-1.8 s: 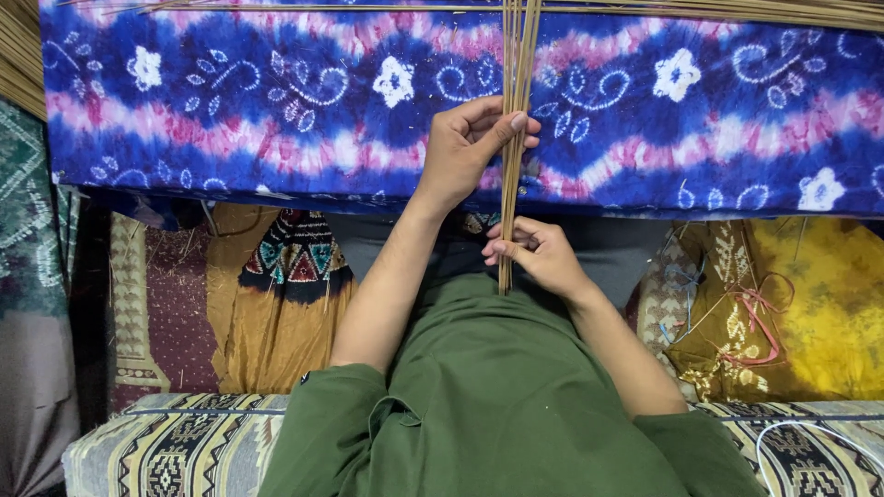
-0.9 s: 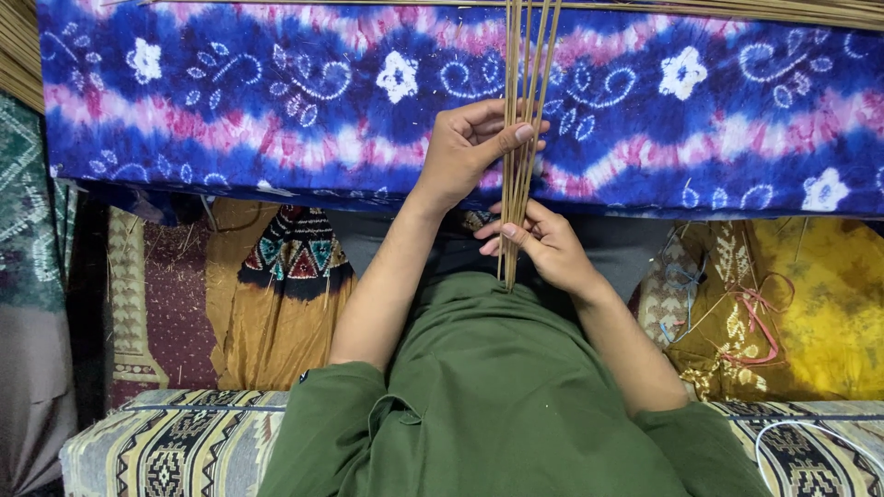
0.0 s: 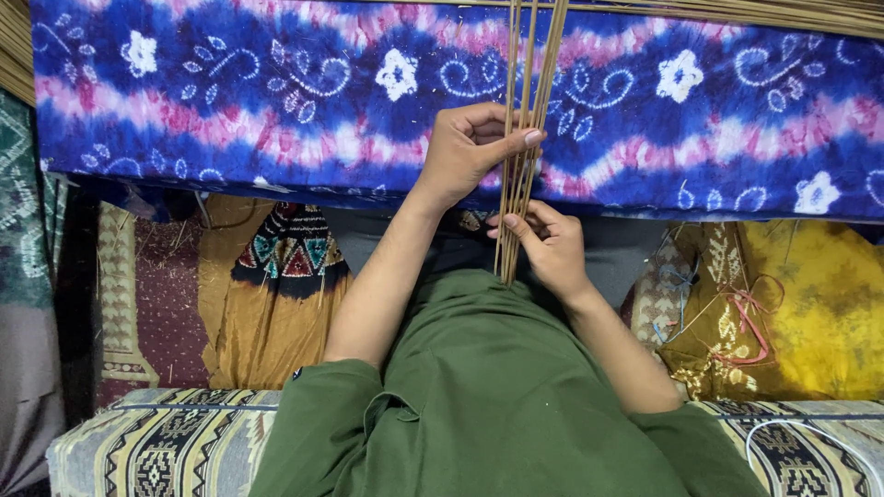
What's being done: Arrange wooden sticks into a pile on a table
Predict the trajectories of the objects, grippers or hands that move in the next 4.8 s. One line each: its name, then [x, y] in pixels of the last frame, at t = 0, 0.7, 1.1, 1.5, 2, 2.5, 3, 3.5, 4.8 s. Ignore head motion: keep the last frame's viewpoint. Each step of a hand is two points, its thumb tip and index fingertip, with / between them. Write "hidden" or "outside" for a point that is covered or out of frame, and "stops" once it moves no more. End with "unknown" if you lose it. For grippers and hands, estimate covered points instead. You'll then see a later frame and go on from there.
left hand: [546, 138]/[539, 120] [537, 135]/[533, 105] [537, 136]/[541, 114] [538, 135]/[544, 117] [534, 139]/[536, 125] [540, 141]/[538, 122] [536, 136]/[533, 122] [534, 136]/[531, 124] [545, 176]/[551, 151]
right hand: [498, 216]/[495, 206] [511, 204]/[496, 200] [501, 213]/[494, 205] [500, 217]/[494, 214] [508, 217]/[495, 213] [512, 216]/[499, 209] [508, 218]/[518, 212] [515, 213]/[513, 210] [504, 231]/[486, 237]

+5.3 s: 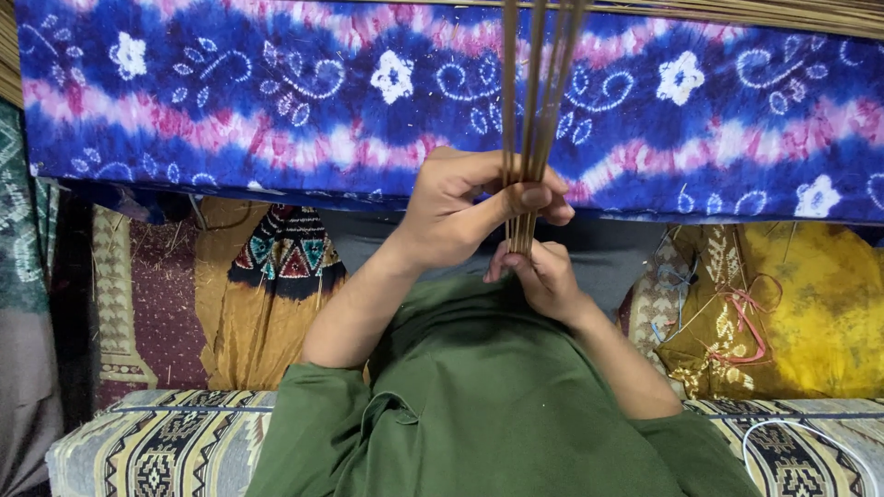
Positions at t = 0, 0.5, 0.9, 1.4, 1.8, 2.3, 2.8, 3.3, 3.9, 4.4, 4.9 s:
small bundle of thin wooden sticks: [530, 131] [402, 136] [427, 141] [455, 135] [463, 148] [460, 157] [438, 246] [482, 273] [522, 238] [516, 261] [488, 290]
left hand: [550, 192]/[561, 191] [351, 127]/[359, 117] [372, 136]/[371, 128] [416, 135]/[421, 125] [461, 166]/[452, 119] [474, 160]/[431, 168] [505, 239]/[479, 241] [558, 206]/[551, 238] [535, 222]/[530, 250] [515, 259]/[514, 291] [511, 237]/[518, 267]
right hand: [501, 252]/[486, 262] [695, 192]/[659, 181] [681, 177]/[637, 157] [587, 129]/[564, 121] [565, 137]/[555, 132] [614, 124]/[610, 120] [545, 180]/[550, 179] [565, 182]/[576, 172] [668, 99]/[676, 27] [670, 60]/[580, 33] [611, 125]/[485, 101]

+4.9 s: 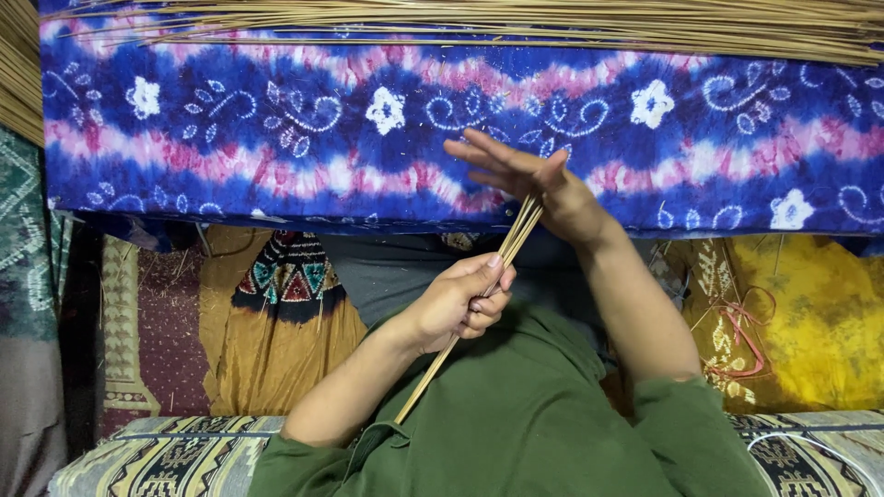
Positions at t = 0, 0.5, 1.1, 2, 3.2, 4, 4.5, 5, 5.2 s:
small bundle of thin wooden sticks: [475, 306] [469, 329] [465, 343] [448, 344] [425, 342] [467, 347] [469, 353] [467, 340] [483, 316]
left hand: [498, 256]/[505, 284] [518, 263]/[516, 291] [530, 265]/[525, 291] [551, 268]/[540, 293] [579, 258]/[561, 298] [576, 257]/[562, 286] [573, 268]/[570, 296] [568, 283]/[542, 316] [555, 287]/[531, 322]
right hand: [577, 150]/[466, 131] [594, 186]/[479, 128] [557, 241]/[464, 171] [532, 235]/[545, 255] [587, 269]/[568, 249] [641, 209]/[575, 194] [640, 195]/[612, 207] [733, 195]/[708, 209] [778, 203]/[748, 206]

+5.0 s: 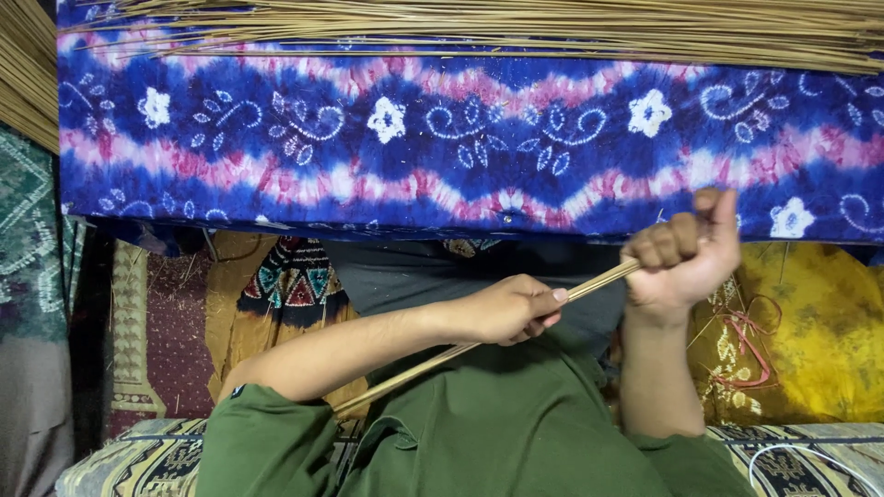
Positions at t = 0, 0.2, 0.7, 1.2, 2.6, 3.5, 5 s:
small bundle of thin wooden sticks: [467, 345] [483, 321] [384, 258] [392, 230] [443, 185] [446, 160] [436, 160]
left hand: [569, 290]/[542, 322] [555, 294]/[531, 328] [488, 260]/[467, 260] [491, 224]/[465, 228] [421, 183]/[414, 185] [382, 155]/[404, 146] [382, 163]/[399, 151]
right hand: [734, 203]/[709, 217] [780, 211]/[748, 215] [837, 222]/[804, 219] [667, 293]/[689, 237] [622, 185]/[620, 184] [625, 167]/[634, 168] [632, 172]/[616, 145]

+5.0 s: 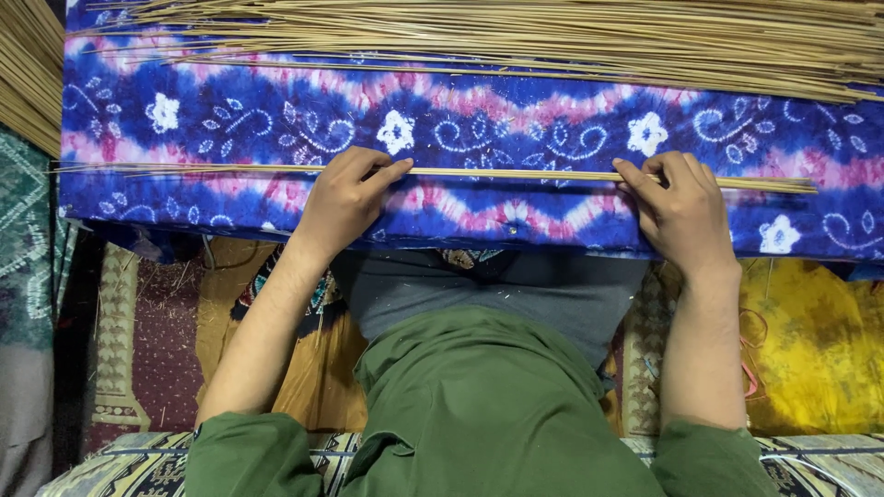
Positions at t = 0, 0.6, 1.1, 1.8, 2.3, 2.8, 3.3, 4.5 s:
small bundle of thin wooden sticks: [442, 171] [443, 175] [460, 173] stops
few thin wooden sticks: hidden hidden hidden [518, 64] [517, 64] [508, 49] [515, 44] [514, 45]
left hand: [390, 173]/[409, 161] [405, 180]/[406, 160] [462, 117]/[461, 99] [500, 59]/[487, 57] [495, 55]/[488, 54] [432, 6]/[438, 2] [479, 21]/[467, 22] [515, 36]/[484, 37]
right hand: [629, 186]/[615, 160] [622, 192]/[625, 162] [567, 122]/[569, 87] [547, 68]/[551, 68] [550, 67]/[549, 66] [600, 37]/[590, 36] [566, 32]/[570, 42] [539, 63]/[526, 57]

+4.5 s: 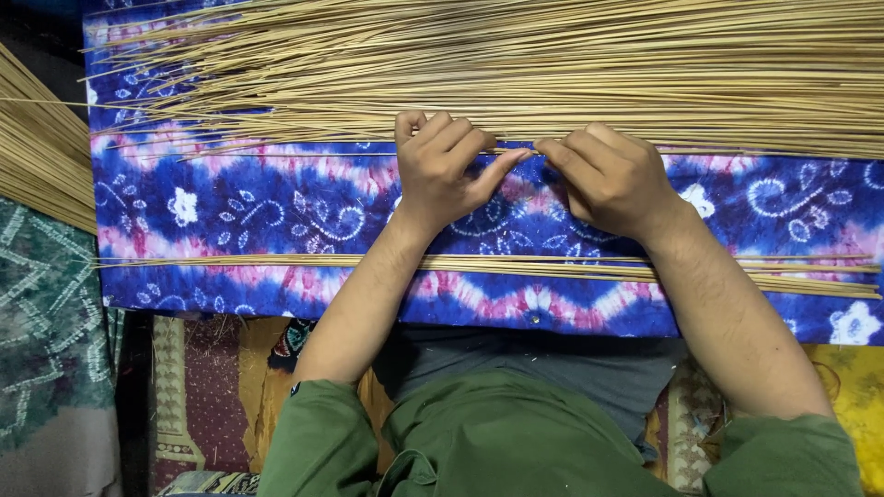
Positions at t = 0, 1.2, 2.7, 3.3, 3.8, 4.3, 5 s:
left hand: [525, 147]/[489, 149] [514, 136]/[468, 149] [517, 141]/[467, 155] [514, 137]/[461, 160] [498, 132]/[474, 147] [509, 140]/[514, 141] [510, 141]/[515, 139]
right hand: [556, 157]/[541, 149] [561, 138]/[572, 141] stops

